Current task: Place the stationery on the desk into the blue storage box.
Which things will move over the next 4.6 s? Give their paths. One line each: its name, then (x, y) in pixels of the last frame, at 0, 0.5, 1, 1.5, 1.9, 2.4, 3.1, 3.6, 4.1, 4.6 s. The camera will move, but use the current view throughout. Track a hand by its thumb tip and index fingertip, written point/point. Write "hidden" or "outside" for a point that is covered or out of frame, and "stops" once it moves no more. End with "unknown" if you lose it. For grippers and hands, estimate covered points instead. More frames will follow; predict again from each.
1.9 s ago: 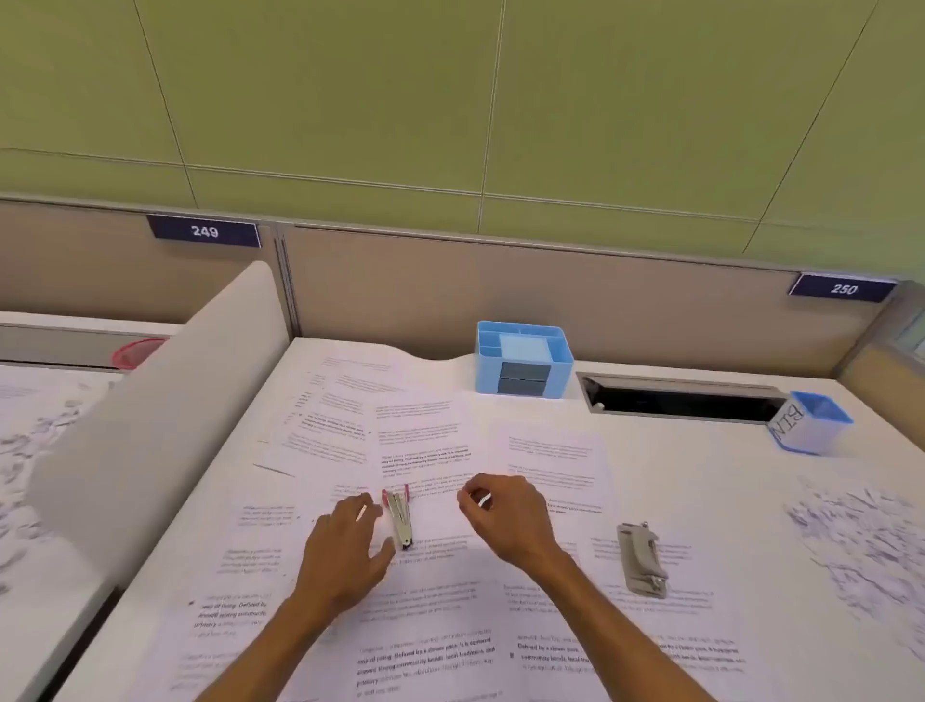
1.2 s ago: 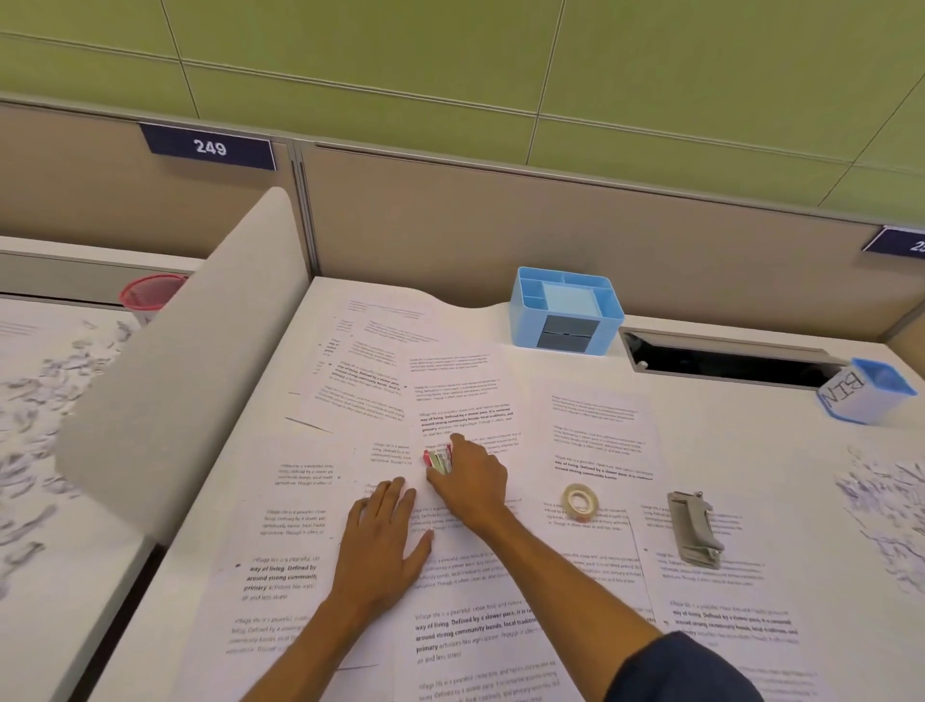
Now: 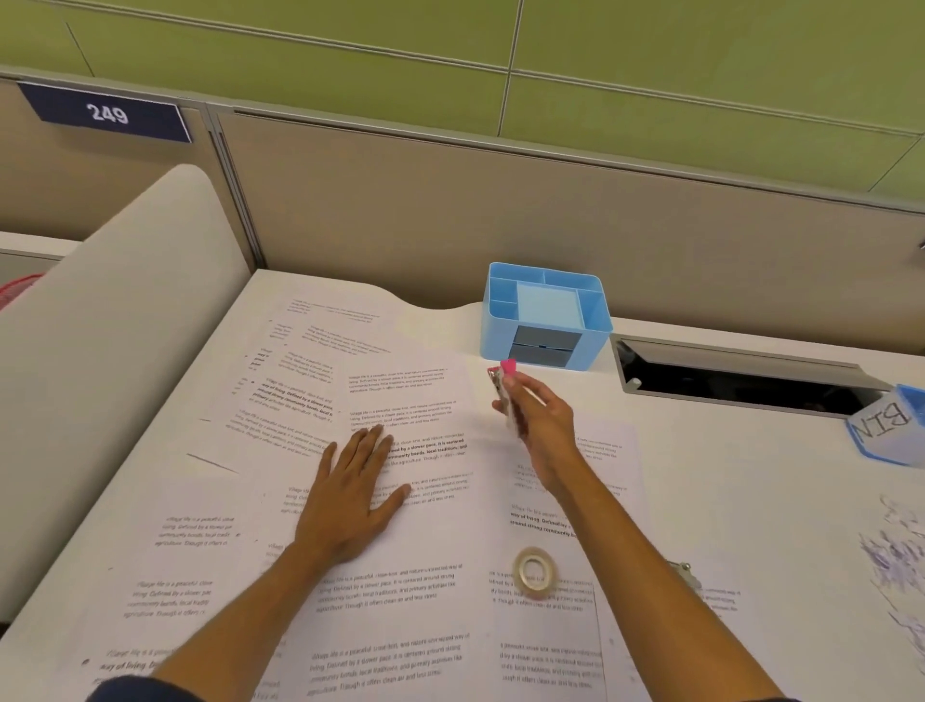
small pink and silver stapler: (507, 395) (533, 299) (510, 301) (510, 301) (503, 304) (496, 312) stops
grey hole punch: (685, 575) (685, 575) (685, 575) (685, 575) (685, 575) (685, 575) (685, 575) (675, 602) (695, 559) (652, 499)
left hand: (404, 485)/(386, 434) (403, 482)/(387, 434) (403, 483)/(387, 434) (404, 481)/(387, 433) (404, 482)/(387, 436) (405, 483)/(387, 435) (411, 495)/(402, 469) (480, 548)/(458, 519) (672, 615)/(658, 520) (653, 523)/(647, 444)
right hand: (509, 375)/(510, 373) (529, 289)/(541, 290) (504, 286)/(520, 291) (506, 298)/(515, 287) (496, 303)/(506, 298) (495, 332)/(503, 330) (601, 580)/(609, 549) (684, 630)/(691, 618) (725, 569)/(736, 565) (704, 483)/(694, 482)

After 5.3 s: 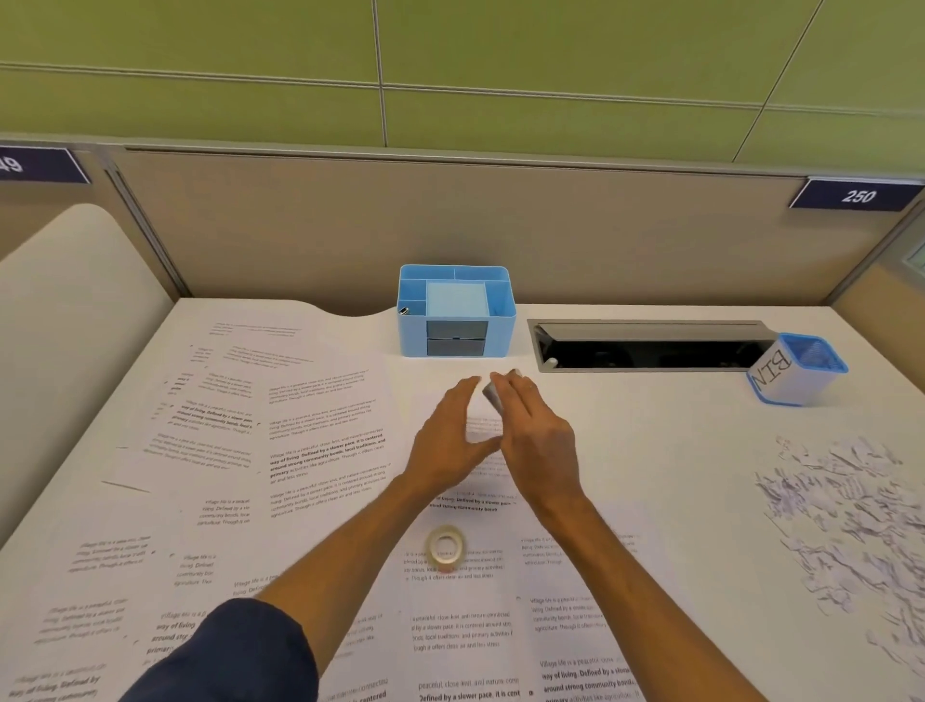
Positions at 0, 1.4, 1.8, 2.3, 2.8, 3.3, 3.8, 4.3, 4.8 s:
grey hole punch: (496, 395) (491, 292) (491, 299) (499, 307) stops
roll of clear tape: (445, 547) (445, 547) (445, 547) (445, 547) (446, 546) (459, 415) (460, 295) stops
left hand: (507, 429)/(479, 381) (438, 447)/(419, 405) stops
right hand: (488, 422)/(499, 381) (496, 293)/(503, 284) (489, 294)/(501, 296) (477, 364)/(483, 358) (433, 580)/(443, 525) (448, 427)/(465, 381) (447, 298)/(475, 271) (442, 296)/(469, 271) (474, 461)/(480, 447)

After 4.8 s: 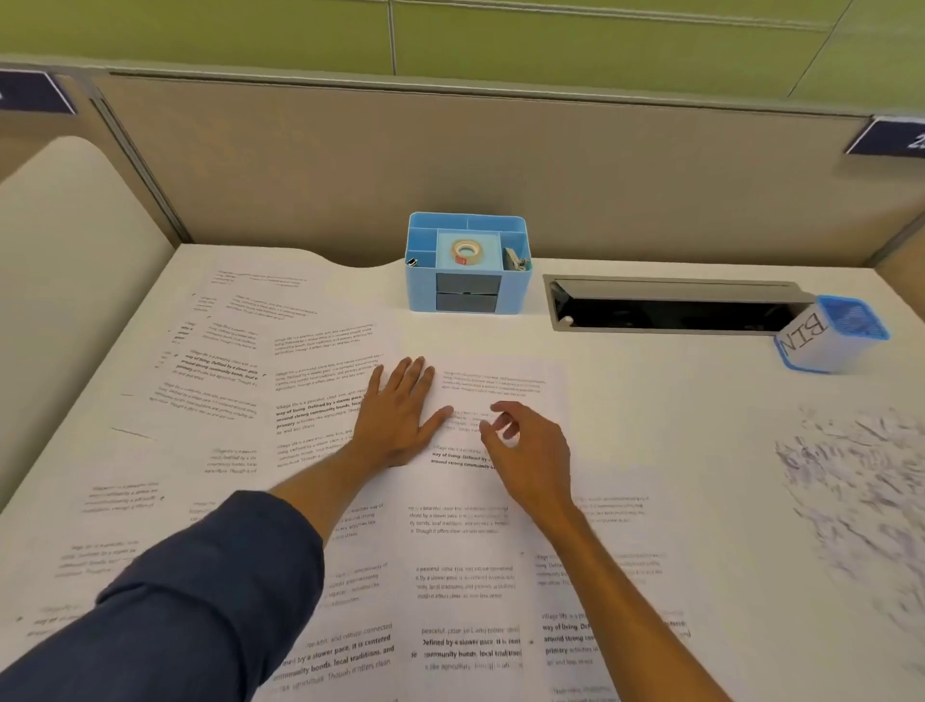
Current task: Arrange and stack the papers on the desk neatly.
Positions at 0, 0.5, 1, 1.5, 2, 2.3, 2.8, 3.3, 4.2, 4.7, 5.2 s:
first bunch of printed sheets: (614, 593) (614, 593) (591, 578) (559, 578) (556, 586) (543, 594) (531, 585) (524, 581) (522, 472) (514, 466) (522, 461)
left hand: (446, 407)/(426, 369) (465, 490)/(448, 458) (518, 665)/(494, 556) (506, 651)/(481, 553) (508, 647)/(471, 544) (517, 658)/(483, 542) (525, 631)/(469, 540) (537, 640)/(476, 557) (506, 526)/(455, 467) (509, 532)/(465, 489) (508, 525)/(457, 463)
right hand: (483, 422)/(490, 407) (524, 572)/(524, 531) (651, 633)/(725, 614) (626, 634)/(680, 607) (617, 613)/(677, 604) (591, 629)/(643, 602) (612, 597)/(645, 578) (594, 604)/(615, 567) (591, 451)/(591, 439) (572, 435)/(582, 415) (578, 428)/(575, 416)

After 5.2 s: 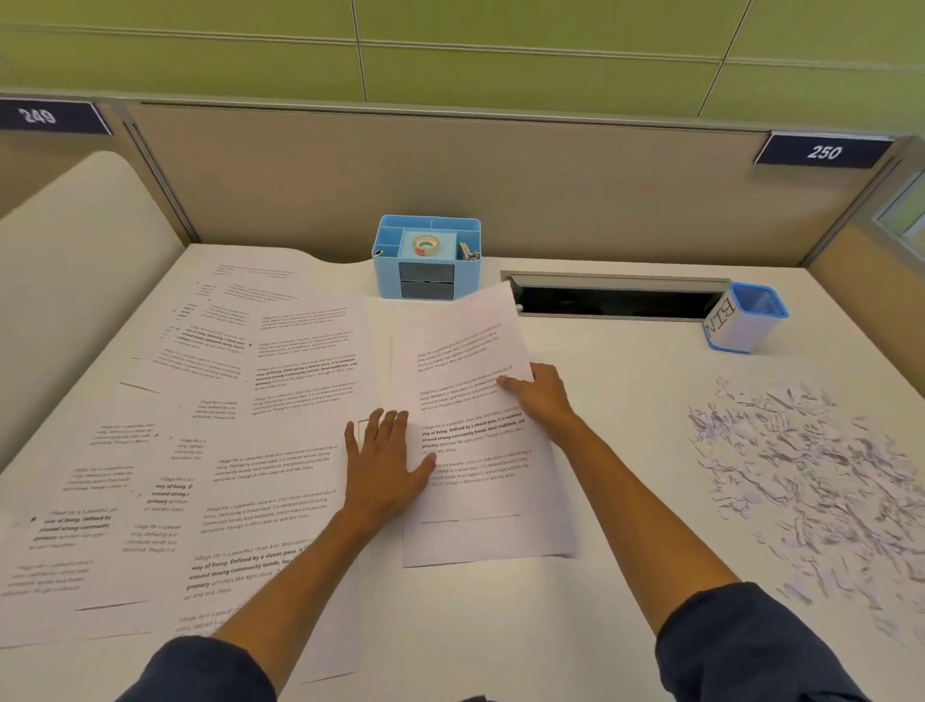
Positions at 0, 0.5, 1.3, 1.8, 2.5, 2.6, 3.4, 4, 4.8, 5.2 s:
first bunch of printed sheets: (473, 427) (473, 446) (477, 448) (476, 445) (468, 377) (474, 352) (510, 387) (511, 382) (501, 393) (499, 387)
left hand: (432, 451)/(401, 410) (440, 476)/(415, 428) (441, 475)/(414, 427) (441, 477)/(415, 427) (428, 342)/(403, 317) (424, 312)/(414, 293) (472, 302)/(463, 287) (446, 263)/(457, 267) (457, 312)/(449, 300) (468, 380)/(466, 364)
right hand: (501, 379)/(502, 372) (521, 415)/(528, 390) (519, 407)/(533, 388) (511, 399)/(517, 382) (525, 333)/(521, 322) (539, 317)/(534, 304) (579, 302)/(587, 304) (614, 278)/(576, 305) (572, 313)/(565, 319) (536, 380)/(543, 372)

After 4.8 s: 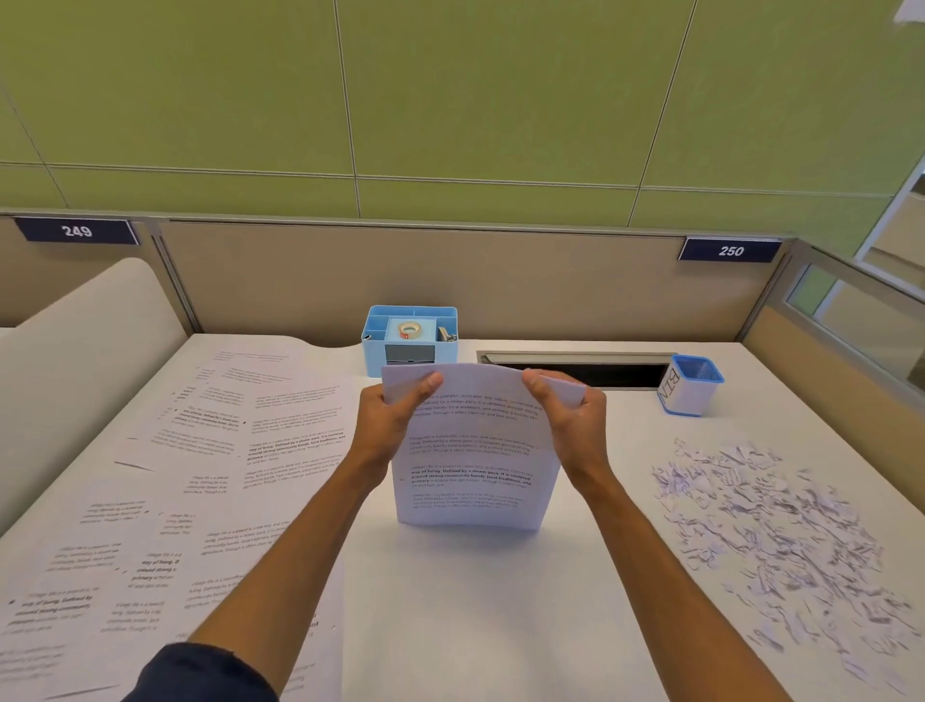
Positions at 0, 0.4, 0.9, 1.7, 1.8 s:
first bunch of printed sheets: (474, 446) (474, 445) (466, 451) (452, 486) (451, 487)
left hand: (435, 378)/(429, 371) (447, 439)/(445, 427) (433, 490)/(431, 482) (408, 509)/(384, 479) (409, 510)/(380, 482)
right hand: (527, 376)/(524, 381) (505, 437)/(512, 430) (502, 487)/(502, 482) (497, 486)/(502, 483) (496, 491)/(501, 491)

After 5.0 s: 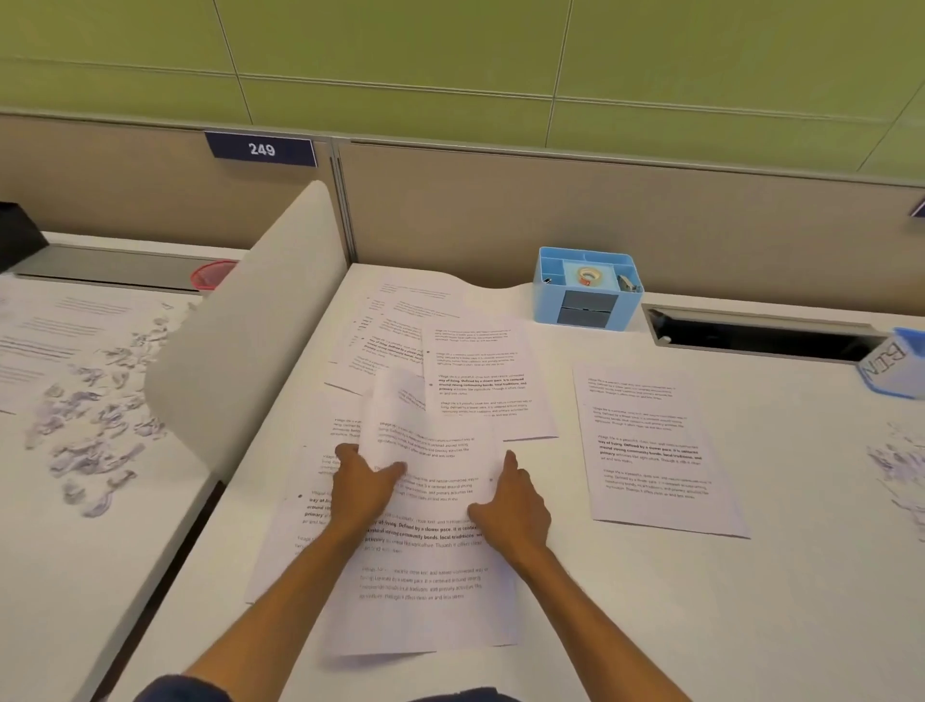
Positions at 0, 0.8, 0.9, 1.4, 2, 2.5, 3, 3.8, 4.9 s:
second bunch of printed sheets: (426, 514) (353, 468) (347, 454) (384, 351) (476, 387) (477, 391) (476, 390) (552, 409) (652, 440)
printed white sheet: (306, 510) (367, 512) stops
left hand: (403, 464)/(366, 453) (323, 414)/(332, 395) (316, 398)/(323, 377) (320, 350)/(328, 324) (445, 319)/(444, 313) (436, 349)/(435, 329) (444, 378)/(440, 352) (492, 430)/(496, 414) (587, 453)/(558, 429)
right hand: (471, 503)/(513, 449) (477, 441)/(508, 413) (457, 430)/(488, 403) (443, 361)/(448, 343) (528, 316)/(540, 311) (526, 354)/(536, 341) (517, 373)/(526, 358) (600, 435)/(603, 427) (677, 453)/(687, 437)

